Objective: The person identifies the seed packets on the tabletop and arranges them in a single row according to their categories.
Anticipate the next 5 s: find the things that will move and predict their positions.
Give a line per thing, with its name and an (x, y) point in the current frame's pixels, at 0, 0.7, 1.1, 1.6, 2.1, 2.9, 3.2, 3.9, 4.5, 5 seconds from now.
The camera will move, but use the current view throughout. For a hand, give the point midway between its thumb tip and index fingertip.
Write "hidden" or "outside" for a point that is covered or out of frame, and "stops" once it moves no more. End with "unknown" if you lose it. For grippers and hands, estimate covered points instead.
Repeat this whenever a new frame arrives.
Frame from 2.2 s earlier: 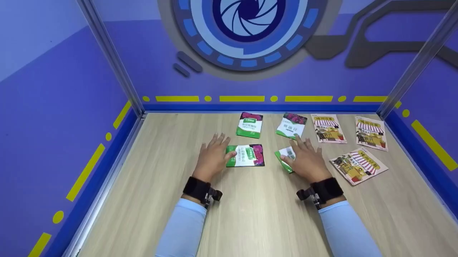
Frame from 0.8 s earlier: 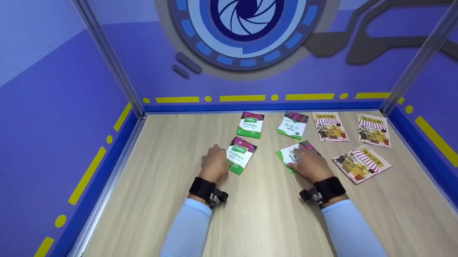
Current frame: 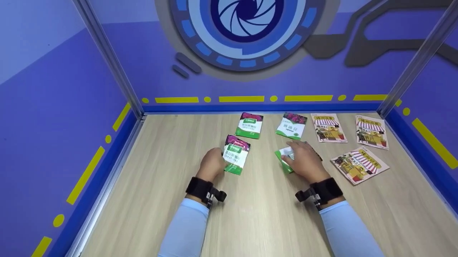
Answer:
green and white impatiens seed packet: (235, 154) (241, 141) (246, 136) (252, 134) (252, 133) (253, 132) (254, 132) (254, 131) (251, 133) (231, 137)
left hand: (227, 165) (236, 154) (242, 151) (245, 149) (243, 149) (243, 147) (243, 147) (244, 147) (241, 147) (222, 148)
right hand: (288, 152) (270, 150) (262, 145) (265, 151) (266, 150) (266, 149) (267, 148) (268, 148) (267, 150) (289, 149)

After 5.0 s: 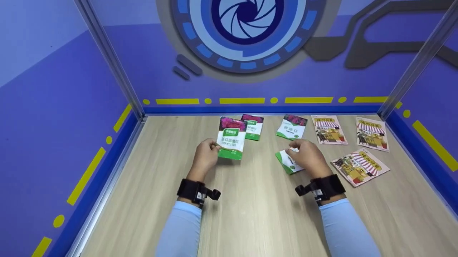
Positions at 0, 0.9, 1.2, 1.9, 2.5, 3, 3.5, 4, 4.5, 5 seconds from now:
green and white impatiens seed packet: (231, 138) (205, 148) (205, 147) (192, 144) stops
green and white impatiens seed packet: (251, 127) (251, 127) (251, 127) (251, 127) (251, 127) (251, 127) (251, 127) (250, 127) (245, 130) (227, 142)
left hand: (222, 149) (199, 152) (216, 156) (204, 155) (205, 156) (203, 155) (227, 149) (252, 148) (253, 150) (232, 156)
right hand: (289, 151) (296, 164) stops

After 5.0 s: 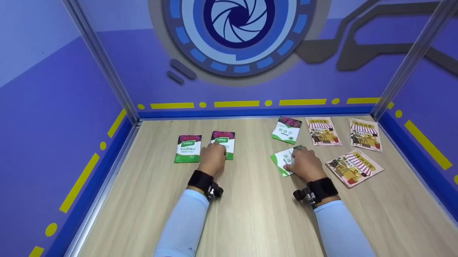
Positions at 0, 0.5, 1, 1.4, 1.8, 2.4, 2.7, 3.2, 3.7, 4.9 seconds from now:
green and white impatiens seed packet: (223, 145) (215, 148) stops
green and white seed packet with magenta blossoms: (291, 161) (291, 161) (291, 161) (291, 161) (291, 161) (291, 160) (286, 162) (278, 166) (272, 164) (247, 151)
right hand: (291, 167) (291, 166) (290, 166) (291, 166) (291, 166) (291, 167) (287, 167) (279, 171) (277, 174) (255, 163)

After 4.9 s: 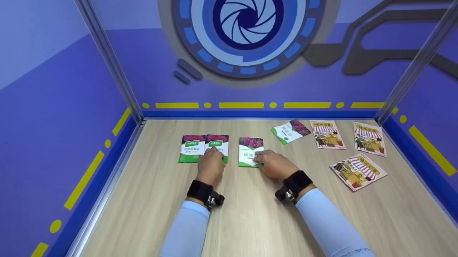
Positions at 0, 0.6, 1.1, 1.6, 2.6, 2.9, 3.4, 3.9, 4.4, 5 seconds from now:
green and white seed packet with magenta blossoms: (251, 152) (241, 149) stops
green and white seed packet with magenta blossoms: (291, 131) (291, 131) (291, 131) (291, 131) (283, 145) (281, 148) (270, 150) (266, 149) stops
right hand: (260, 165) (250, 162) (248, 162) (271, 150) (287, 160) (283, 158) (274, 160) (269, 159) stops

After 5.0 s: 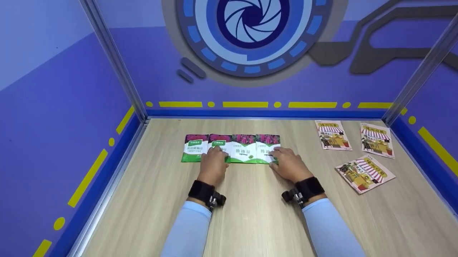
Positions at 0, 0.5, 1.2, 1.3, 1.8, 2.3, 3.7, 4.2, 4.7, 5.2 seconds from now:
pink seed packet with market stall picture: (333, 135) (333, 135) (333, 135) (333, 135) (325, 139) (311, 143) (295, 148) stops
right hand: (272, 161) (274, 160) (307, 152) (312, 152) (313, 154) (307, 154) (292, 157) stops

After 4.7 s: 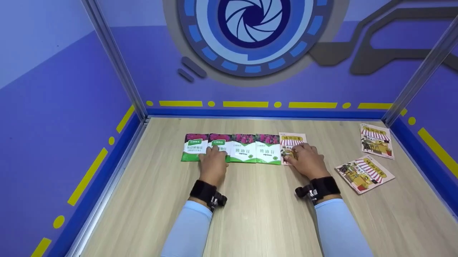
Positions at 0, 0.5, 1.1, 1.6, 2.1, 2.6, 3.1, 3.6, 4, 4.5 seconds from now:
pink seed packet with market stall picture: (365, 174) (365, 174) (365, 174) (365, 175) (348, 167) (333, 160) (325, 151) stops
right hand: (292, 156) (292, 156) (314, 151) (354, 165) unknown

